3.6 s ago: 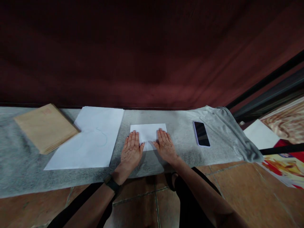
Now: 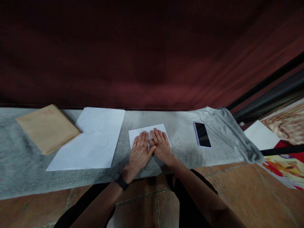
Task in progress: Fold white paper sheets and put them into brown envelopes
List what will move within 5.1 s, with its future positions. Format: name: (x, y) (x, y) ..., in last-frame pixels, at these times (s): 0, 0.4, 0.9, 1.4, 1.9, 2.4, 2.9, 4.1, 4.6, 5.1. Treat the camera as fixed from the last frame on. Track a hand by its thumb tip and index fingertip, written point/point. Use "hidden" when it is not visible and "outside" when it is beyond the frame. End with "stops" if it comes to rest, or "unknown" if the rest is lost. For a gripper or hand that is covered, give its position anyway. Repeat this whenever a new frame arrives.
left hand: (153, 146)/(148, 134) (149, 146)/(142, 134) (148, 151)/(147, 139) (149, 147)/(149, 136) (149, 143)/(149, 132) (145, 141)/(141, 131) (155, 158)/(154, 144) (147, 146)/(146, 135) (144, 142)/(139, 131) (148, 144)/(148, 132)
right hand: (152, 142)/(151, 132) (158, 139)/(159, 130) (166, 135)/(164, 129) (159, 137)/(157, 130) (151, 139)/(150, 130) (157, 138)/(160, 128) (152, 141)/(152, 132) (148, 141)/(147, 133) (156, 138)/(158, 129) (149, 141)/(149, 132)

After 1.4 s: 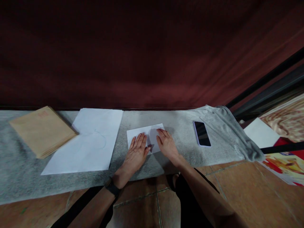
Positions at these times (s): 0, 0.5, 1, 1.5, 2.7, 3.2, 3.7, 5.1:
left hand: (148, 148)/(147, 136) (148, 144)/(148, 133) (144, 142)/(139, 132) (154, 159)/(153, 145) (146, 146)/(145, 135) (142, 142)/(137, 132) (147, 145)/(146, 133) (145, 148)/(143, 134)
right hand: (158, 137)/(155, 130) (150, 140)/(149, 131) (156, 138)/(159, 128) (150, 142)/(151, 132) (147, 141)/(146, 133) (155, 138)/(157, 129) (148, 141)/(147, 132) (155, 141)/(156, 130)

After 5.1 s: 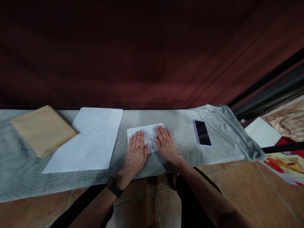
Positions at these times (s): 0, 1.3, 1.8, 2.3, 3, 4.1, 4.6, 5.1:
left hand: (145, 147)/(143, 133) (149, 150)/(145, 137) (146, 146)/(144, 134) (142, 142)/(138, 132) (146, 143)/(144, 132) (139, 142)/(135, 131) (144, 148)/(143, 135) (146, 150)/(146, 137)
right hand: (156, 140)/(157, 129) (161, 138)/(163, 128) (149, 145)/(149, 135) (155, 139)/(158, 129) (148, 141)/(147, 132) (156, 137)/(161, 127) (150, 144)/(151, 133) (154, 141)/(155, 132)

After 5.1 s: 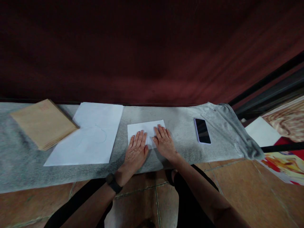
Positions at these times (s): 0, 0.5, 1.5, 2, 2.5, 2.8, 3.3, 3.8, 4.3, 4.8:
folded white paper sheet: (148, 135) (148, 135) (148, 135) (148, 136) (148, 136) (148, 136) (148, 136) (148, 136) (149, 134) (145, 123)
left hand: (146, 146)/(146, 134) (144, 145)/(141, 133) (144, 145)/(142, 133) (146, 149)/(148, 136) (146, 147)/(144, 135) (145, 146)/(142, 134) (143, 143)/(139, 132) (140, 141)/(135, 130) (147, 143)/(141, 129) (142, 135)/(143, 126)
right hand: (154, 138)/(155, 128) (160, 134)/(164, 126) (167, 136)/(167, 132) (146, 147)/(147, 135) (150, 144)/(152, 132) (151, 143)/(154, 132) (154, 140)/(159, 129) (162, 134)/(165, 126) (164, 130)/(164, 131) (166, 124)/(159, 126)

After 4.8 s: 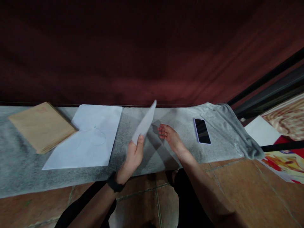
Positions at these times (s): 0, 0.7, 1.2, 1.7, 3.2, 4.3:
folded white paper sheet: (144, 125) (148, 136) stops
left hand: (141, 136)/(142, 127) (134, 139)/(128, 128) (130, 144)/(131, 132) (144, 149)/(146, 136) (144, 139)/(143, 129) (145, 154)/(145, 140)
right hand: (165, 125)/(158, 127) (163, 136)/(161, 135) (166, 131)/(167, 124) (144, 147)/(145, 136) (147, 139)/(149, 129) (146, 152)/(149, 138)

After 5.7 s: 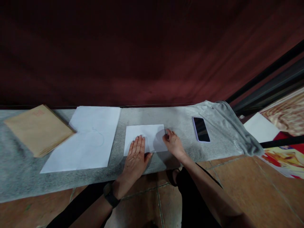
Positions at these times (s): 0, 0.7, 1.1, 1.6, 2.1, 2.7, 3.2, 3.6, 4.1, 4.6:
folded white paper sheet: (146, 139) (143, 132) (144, 138) (148, 141) (149, 146) (148, 142) (146, 139) stops
left hand: (150, 153)/(144, 139) (142, 147)/(149, 134) (144, 150)/(151, 142) (147, 153)/(156, 150) (142, 156)/(147, 154) (141, 149)/(142, 147) (137, 144)/(137, 143) (136, 144)/(137, 143) (135, 143)/(136, 142) (134, 143)/(132, 137)
right hand: (165, 137)/(165, 131) (161, 142)/(158, 135) (160, 149)/(157, 145) (161, 144)/(158, 140) (163, 151)/(160, 150) (160, 143)/(160, 146) (157, 137)/(159, 141) (157, 136)/(158, 139) (158, 136)/(159, 139) (158, 135)/(159, 136)

